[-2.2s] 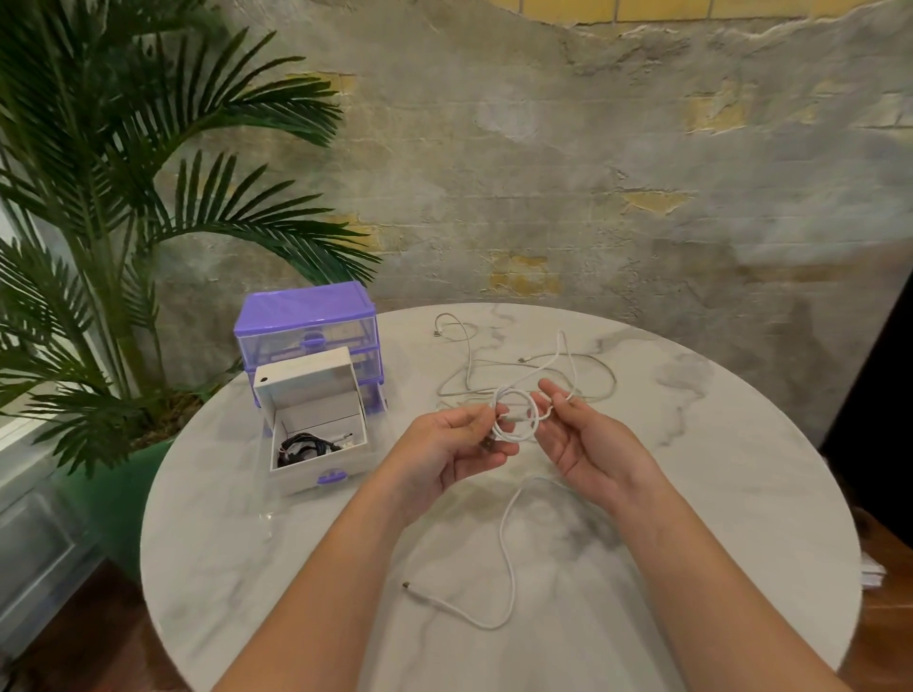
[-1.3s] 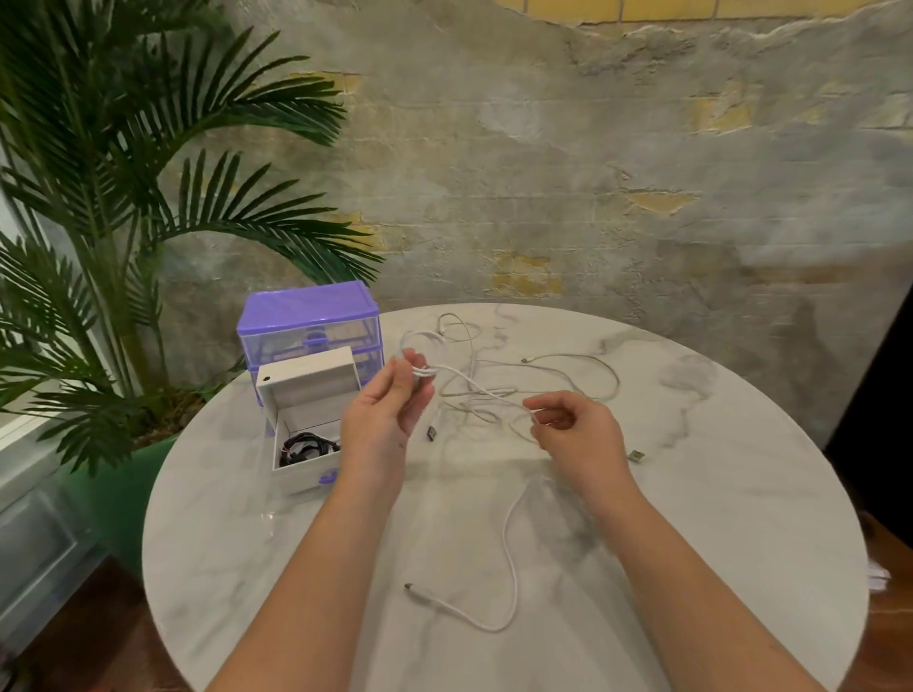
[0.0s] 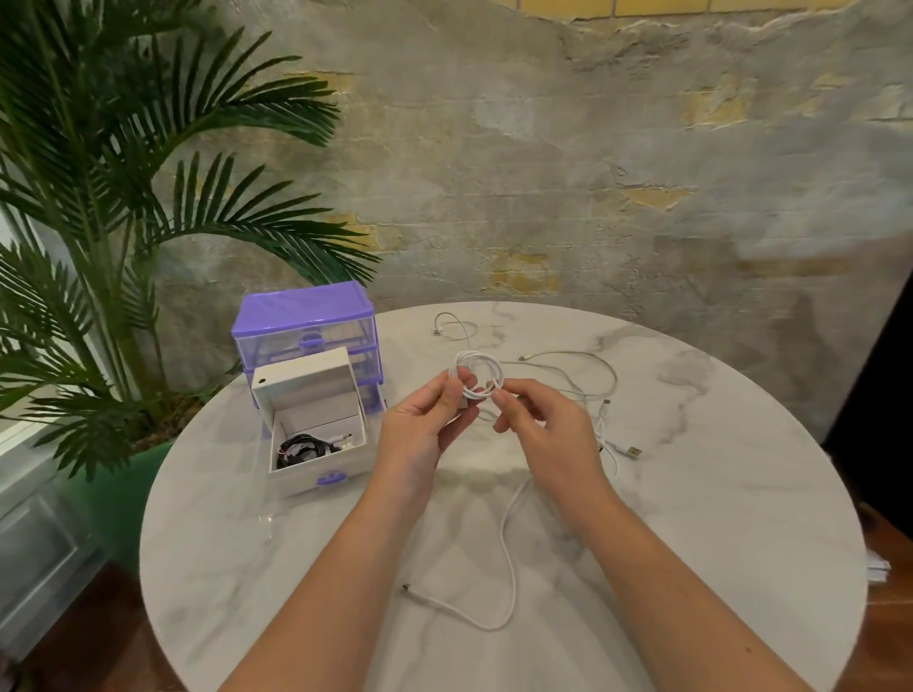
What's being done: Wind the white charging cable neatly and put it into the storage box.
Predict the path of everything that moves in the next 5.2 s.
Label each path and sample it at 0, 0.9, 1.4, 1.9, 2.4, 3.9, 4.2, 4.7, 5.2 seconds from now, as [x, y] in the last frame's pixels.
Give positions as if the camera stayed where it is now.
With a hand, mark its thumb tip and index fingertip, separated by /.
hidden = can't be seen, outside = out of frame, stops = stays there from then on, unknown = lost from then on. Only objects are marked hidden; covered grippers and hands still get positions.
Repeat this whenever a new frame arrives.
white charging cable: [478, 375] [485, 433] [491, 437] [440, 386] [479, 402] [451, 374] [415, 364] [467, 388] [466, 404]
left hand: [458, 382]/[474, 373] [480, 404]/[493, 404] [489, 424]/[496, 415] [425, 376]/[429, 365] [467, 387]/[468, 373] [436, 372]/[437, 354] [397, 362]/[399, 343] [455, 387]/[459, 365] [456, 384]/[471, 387]
right hand: [494, 389]/[485, 389] [506, 411]/[497, 415] [509, 397]/[513, 397] [545, 411]/[535, 410] [568, 365]/[548, 356] [545, 426]/[527, 401] [575, 426]/[553, 410] [487, 406]/[492, 416] [521, 392]/[514, 394]

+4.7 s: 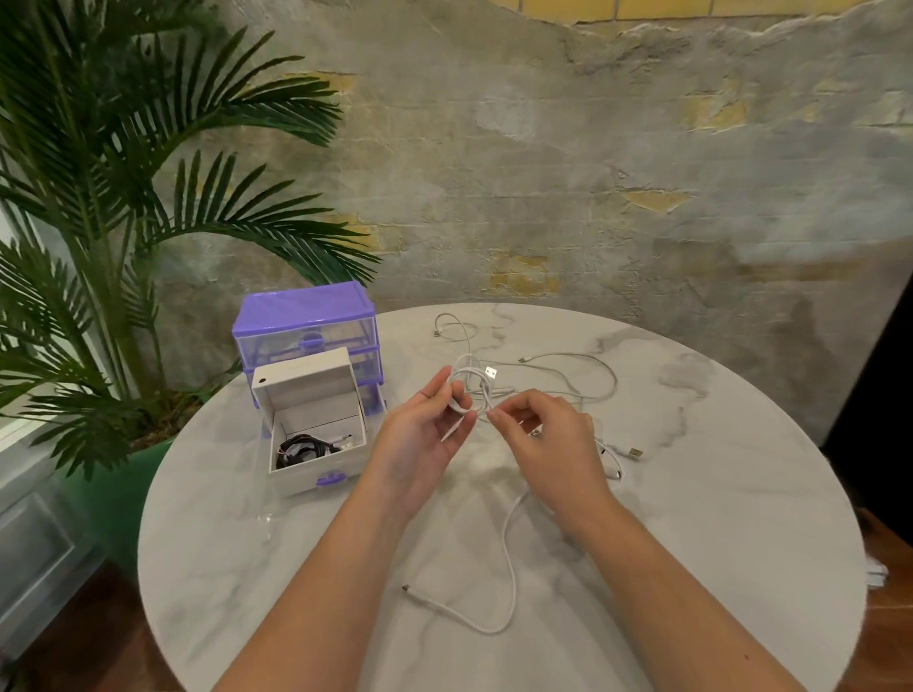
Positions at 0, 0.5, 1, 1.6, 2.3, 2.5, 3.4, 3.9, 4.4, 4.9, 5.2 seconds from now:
white charging cable: [468, 390] [466, 405] [479, 420] [469, 407] [482, 420] [488, 421] [453, 391] [440, 379] [460, 395] [464, 400] [491, 410]
left hand: [455, 388]/[459, 366] [457, 385]/[472, 388] [481, 392]/[492, 414] [465, 388]/[484, 386] [474, 402]/[486, 400] [480, 403]/[493, 402] [442, 381]/[448, 380] [423, 373]/[436, 375] [453, 381]/[461, 389] [454, 382]/[464, 394] [477, 397]/[491, 406]
right hand: [488, 407]/[492, 417] [521, 394]/[515, 396] [515, 383]/[513, 392] [530, 399]/[520, 416] [544, 394]/[527, 391] [539, 387]/[523, 385] [519, 435]/[506, 415] [539, 437]/[518, 418] [483, 410]/[485, 419] [508, 399]/[506, 413] [524, 393]/[514, 396]

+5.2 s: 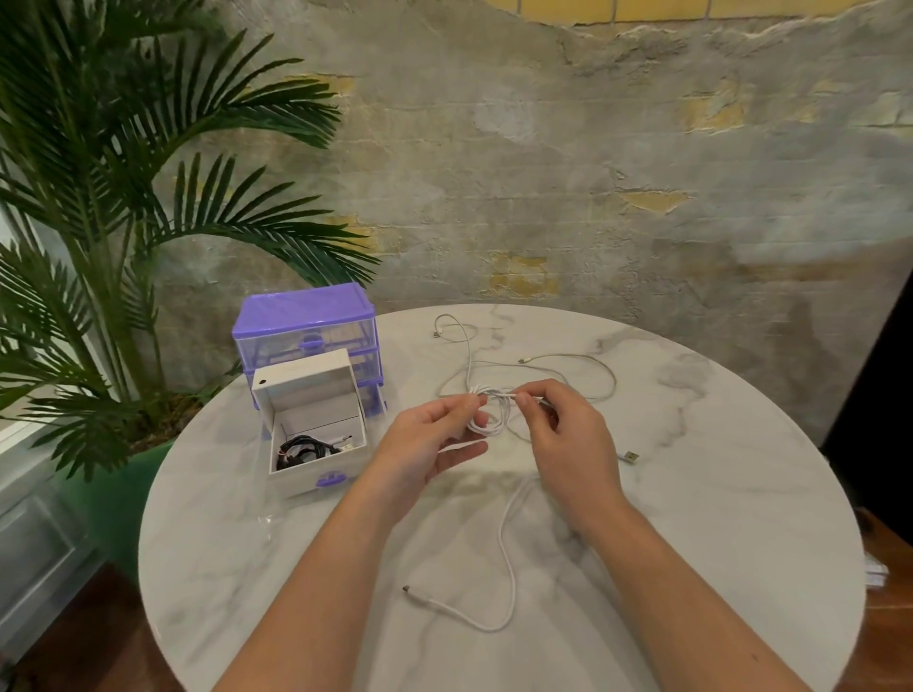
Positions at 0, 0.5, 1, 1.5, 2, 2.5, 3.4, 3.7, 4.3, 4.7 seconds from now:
white charging cable: [491, 411] [444, 374] [489, 403] [499, 405] [495, 418] [455, 395] [473, 396] [451, 391] [475, 412] [467, 410]
left hand: [477, 398]/[491, 406] [421, 371]/[433, 369] [474, 399]/[480, 393] [482, 401]/[494, 396] [487, 402]/[508, 410] [443, 372]/[439, 383] [463, 380]/[460, 390] [441, 369]/[440, 377] [469, 380]/[485, 409] [456, 378]/[461, 411]
right hand: [524, 393]/[514, 396] [515, 407]/[507, 412] [551, 385]/[539, 380] [521, 404]/[498, 398] [492, 424]/[482, 406] [490, 451]/[482, 414] [467, 421]/[470, 436] [473, 435]/[486, 453] [486, 419]/[489, 429] [491, 418]/[497, 429]

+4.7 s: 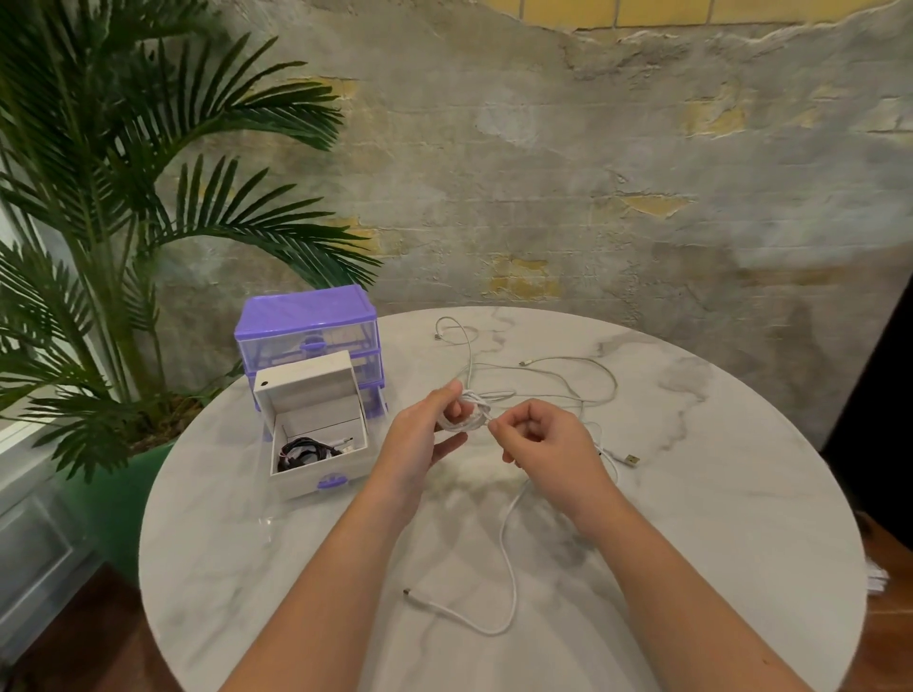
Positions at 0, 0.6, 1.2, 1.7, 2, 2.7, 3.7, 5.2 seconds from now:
white charging cable: [468, 412] [482, 433] [477, 430] [493, 434] [484, 430] [490, 425] [466, 412] [488, 422]
left hand: [457, 381]/[462, 414] [469, 403]/[483, 410] [476, 406]/[483, 400] [486, 414]/[494, 407] [480, 407]/[490, 401] [475, 405]/[482, 396] [452, 397]/[457, 384] [470, 407]/[470, 397]
right hand: [492, 421]/[498, 431] [503, 417]/[504, 422] [538, 420]/[520, 410] [520, 406]/[512, 395] [493, 427]/[487, 401] [478, 434]/[506, 410] [514, 440]/[498, 433] [499, 419]/[494, 418]

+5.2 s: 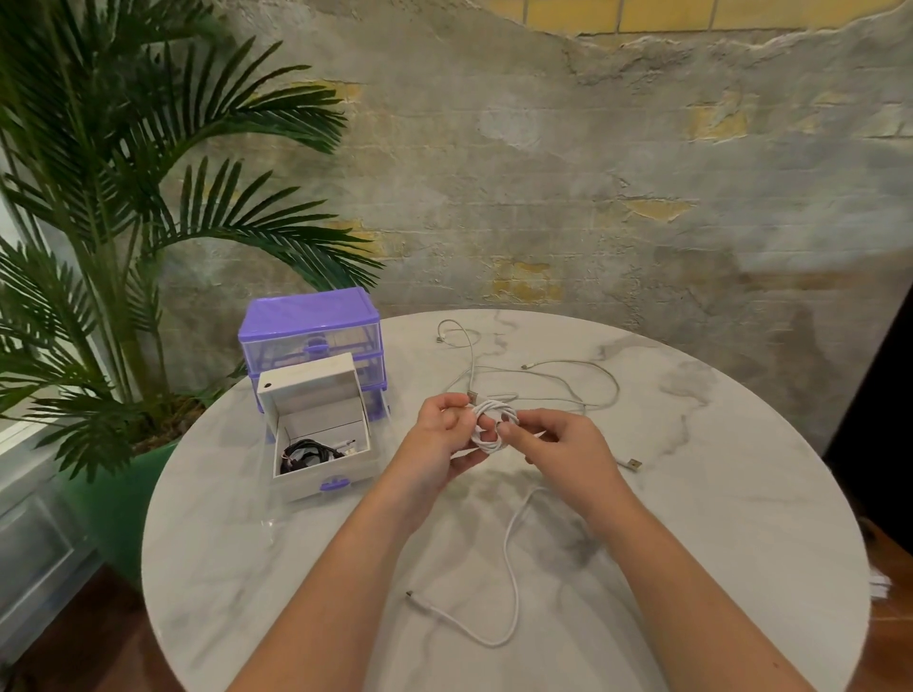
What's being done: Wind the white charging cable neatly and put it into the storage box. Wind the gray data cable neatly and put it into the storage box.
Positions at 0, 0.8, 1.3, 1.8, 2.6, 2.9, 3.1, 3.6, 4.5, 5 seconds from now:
white charging cable: [491, 425] [474, 421] [476, 411] [413, 417] [300, 427] [296, 439] [288, 443] [322, 438] stops
gray data cable: hidden hidden hidden [500, 400] [500, 400] [500, 400] [500, 400] [500, 400] [492, 407] [526, 395]
left hand: [474, 410]/[473, 400] [463, 392]/[473, 422] [465, 388]/[482, 399] [405, 397]/[412, 408] [275, 442]/[272, 436] [274, 441]/[270, 433] [273, 441]/[269, 432] [273, 432]/[265, 421] [480, 443]/[471, 406] [486, 422]/[476, 435]
right hand: [503, 422]/[497, 421] [498, 421]/[496, 419] [505, 406]/[505, 398] [437, 410]/[437, 404] [345, 405]/[349, 420] [347, 410]/[343, 430] [329, 419]/[341, 450] [340, 422]/[334, 414] [501, 396]/[498, 401] [559, 362]/[550, 378]

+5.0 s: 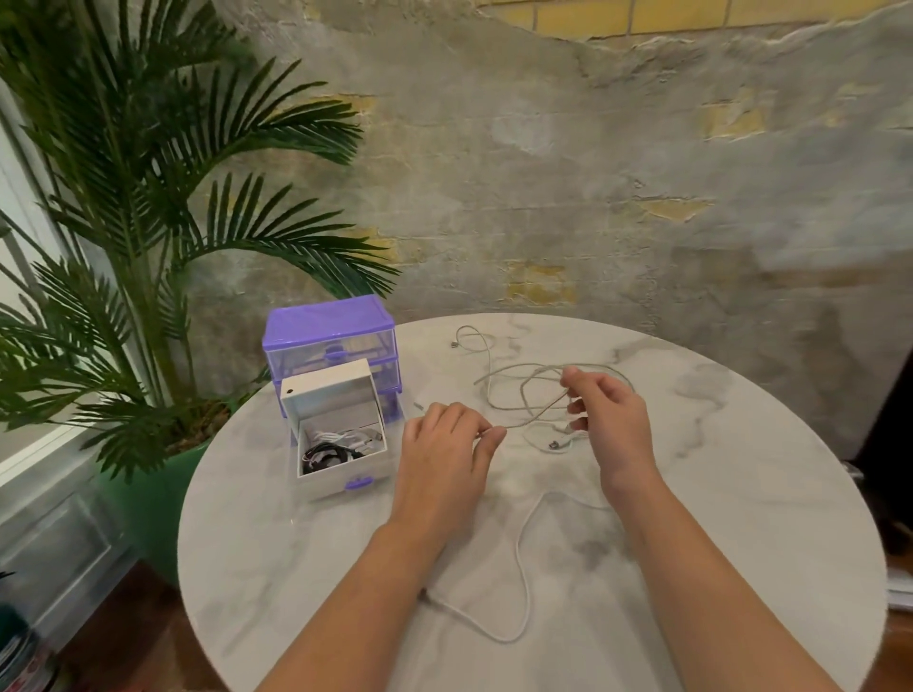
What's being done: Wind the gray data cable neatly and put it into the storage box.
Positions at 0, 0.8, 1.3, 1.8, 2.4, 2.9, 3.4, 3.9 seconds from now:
gray data cable: [539, 398] [473, 383] [527, 329] [522, 311] [582, 313] [493, 362] [530, 394] [491, 458]
left hand: [498, 426]/[488, 439] [409, 336]/[429, 369] [462, 369]/[443, 353] [450, 305]/[471, 293] [411, 302]/[425, 340] [369, 315]/[384, 331] [428, 348]/[464, 340] [418, 342]/[455, 328]
right hand: [569, 367]/[561, 383] [497, 438]/[504, 438] [584, 309]/[565, 318] [603, 317]/[586, 314] [668, 368]/[660, 375] [581, 458]/[579, 461] [531, 444]/[519, 429] [504, 476]/[502, 496]

